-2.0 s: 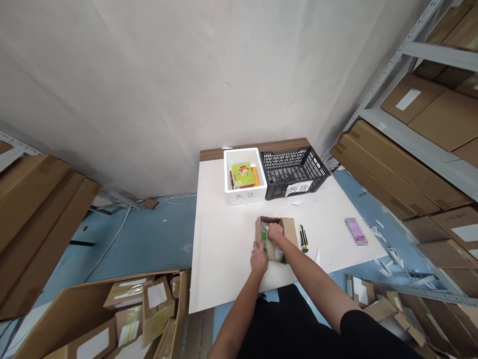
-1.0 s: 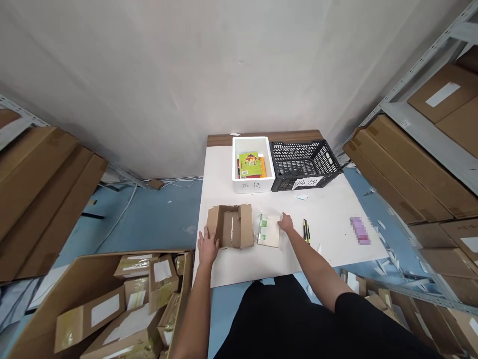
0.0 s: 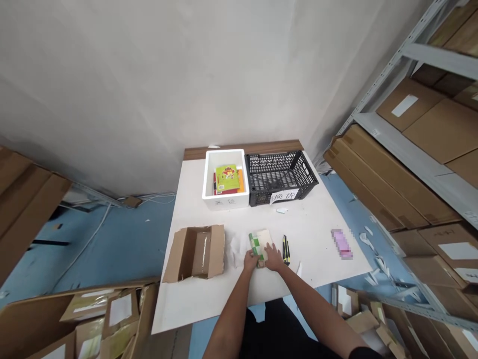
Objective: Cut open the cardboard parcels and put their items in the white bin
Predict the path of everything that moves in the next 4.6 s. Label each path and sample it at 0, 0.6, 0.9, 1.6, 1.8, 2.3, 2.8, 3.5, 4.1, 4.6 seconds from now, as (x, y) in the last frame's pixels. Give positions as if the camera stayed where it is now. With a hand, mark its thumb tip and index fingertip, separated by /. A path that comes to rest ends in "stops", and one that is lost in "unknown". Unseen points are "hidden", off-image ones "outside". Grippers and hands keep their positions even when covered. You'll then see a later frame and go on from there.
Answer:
green and cream checkered notebook: (261, 246) (260, 230) (262, 224) (254, 205) (257, 208) (251, 200) (237, 204) (231, 181) (228, 178) (228, 178)
clear plastic wrapping bag: (238, 248) (238, 248) (238, 248) (238, 248) (238, 248) (238, 248) (238, 248) (238, 248) (238, 248) (255, 247)
right hand: (267, 263)/(263, 248) (285, 236)/(278, 224) (294, 235)/(286, 224) (284, 217)/(280, 204) (289, 225)/(280, 213) (275, 224)/(272, 207) (256, 218)/(254, 202) (241, 183)/(247, 173) (271, 249)/(267, 242) (265, 251)/(262, 250)

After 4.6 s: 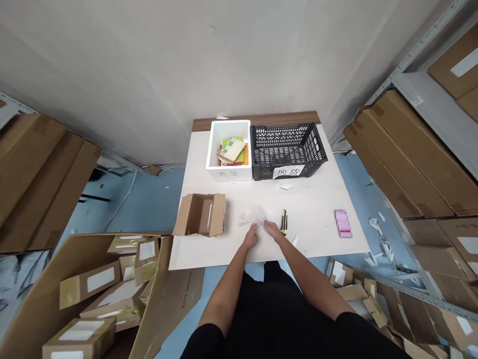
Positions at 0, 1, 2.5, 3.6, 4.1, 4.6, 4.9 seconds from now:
open brown cardboard box: (201, 214) (222, 217) outside hidden hidden hidden hidden
clear plastic wrapping bag: (254, 217) hidden outside hidden hidden hidden hidden
left hand: (259, 237)/(258, 224) (212, 250)/(213, 241) outside (255, 258)/(256, 240) (95, 333)/(78, 321) (116, 296)/(106, 287) (147, 274)/(146, 262)

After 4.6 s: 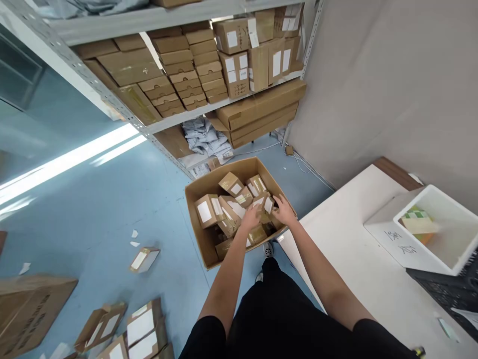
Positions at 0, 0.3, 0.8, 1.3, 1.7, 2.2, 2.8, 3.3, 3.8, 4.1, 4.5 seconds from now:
small taped cardboard parcel with white label: (264, 206) (262, 204) (260, 203) (254, 192) (302, 211) (401, 291) (387, 299) (380, 294) (387, 303) (386, 299) (387, 298)
black and yellow utility knife: (418, 352) (418, 352) (418, 352) (418, 352) (418, 352) (418, 352) (418, 352) (406, 344) (431, 330) (401, 299) (402, 307)
left hand: (260, 216)/(259, 204) (265, 218)/(268, 209) (255, 209)/(258, 205) (251, 210)/(250, 195) (288, 233)/(295, 217) (374, 306)/(392, 298) (384, 315)/(399, 298) (380, 311)/(391, 293) (379, 315)/(394, 296) stops
right hand: (274, 211)/(273, 197) (274, 213)/(274, 202) (261, 215)/(265, 205) (259, 208)/(259, 195) (301, 238)/(305, 222) (391, 324)/(407, 310) outside/(429, 342) (405, 349)/(405, 348) (431, 340)/(435, 331) (404, 311)/(407, 300) (403, 322)/(406, 309)

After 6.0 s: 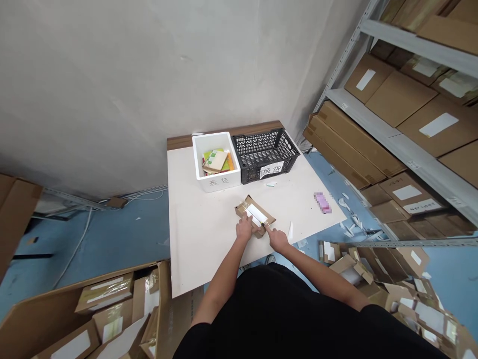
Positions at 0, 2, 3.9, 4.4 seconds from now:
black and yellow utility knife: (267, 228) (278, 219) (273, 216) (269, 216)
left hand: (258, 228)/(253, 217) (256, 225)/(257, 216) (254, 221)/(252, 214) (245, 213)/(246, 204)
right hand: (272, 238)/(265, 225) (281, 222)/(281, 217) (274, 227)/(272, 216) (264, 219)/(267, 222)

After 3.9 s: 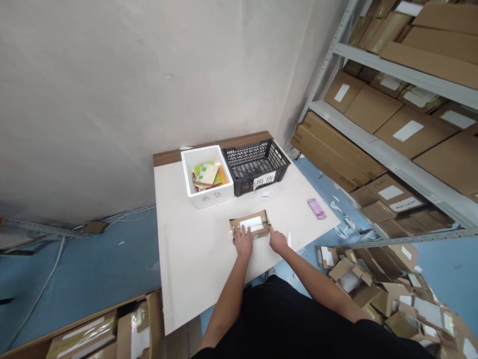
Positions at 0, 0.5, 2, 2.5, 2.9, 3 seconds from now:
black and yellow utility knife: (270, 228) (266, 229) (264, 229) (262, 230) (263, 228) (263, 236)
left hand: (252, 235)/(249, 228) (242, 228)/(243, 218) (250, 238)/(246, 229) stops
right hand: (273, 241)/(269, 229) (262, 233)/(265, 235) (267, 236)/(262, 226) (267, 241)/(261, 229) (266, 242)/(261, 226) (268, 245)/(262, 230)

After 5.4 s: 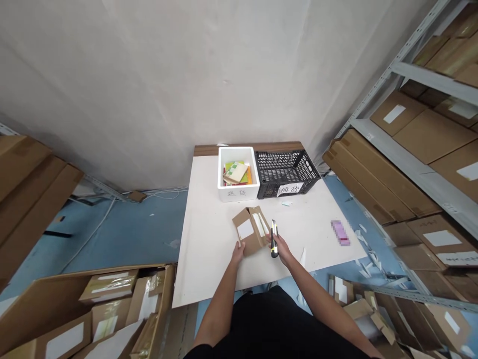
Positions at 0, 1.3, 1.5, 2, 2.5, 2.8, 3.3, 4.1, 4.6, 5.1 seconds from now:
black and yellow utility knife: (274, 239) (250, 223) (253, 225) (261, 242) (271, 241) (262, 233) (261, 232) (249, 225) (259, 232) (267, 244)
left hand: (244, 239)/(240, 234) (254, 244)/(246, 226) (254, 243)/(246, 226) (253, 243)/(246, 226) (253, 245)/(251, 228) (255, 259)/(259, 237) (254, 259)/(257, 237) (254, 261)/(249, 233) stops
right hand: (273, 232)/(268, 235) (248, 229)/(250, 219) (252, 235)/(251, 223) (264, 247)/(260, 240) (273, 246)/(269, 238) (264, 238)/(263, 227) (262, 237)/(261, 226) (251, 231)/(248, 223) (261, 239)/(256, 231) (269, 250)/(264, 243)

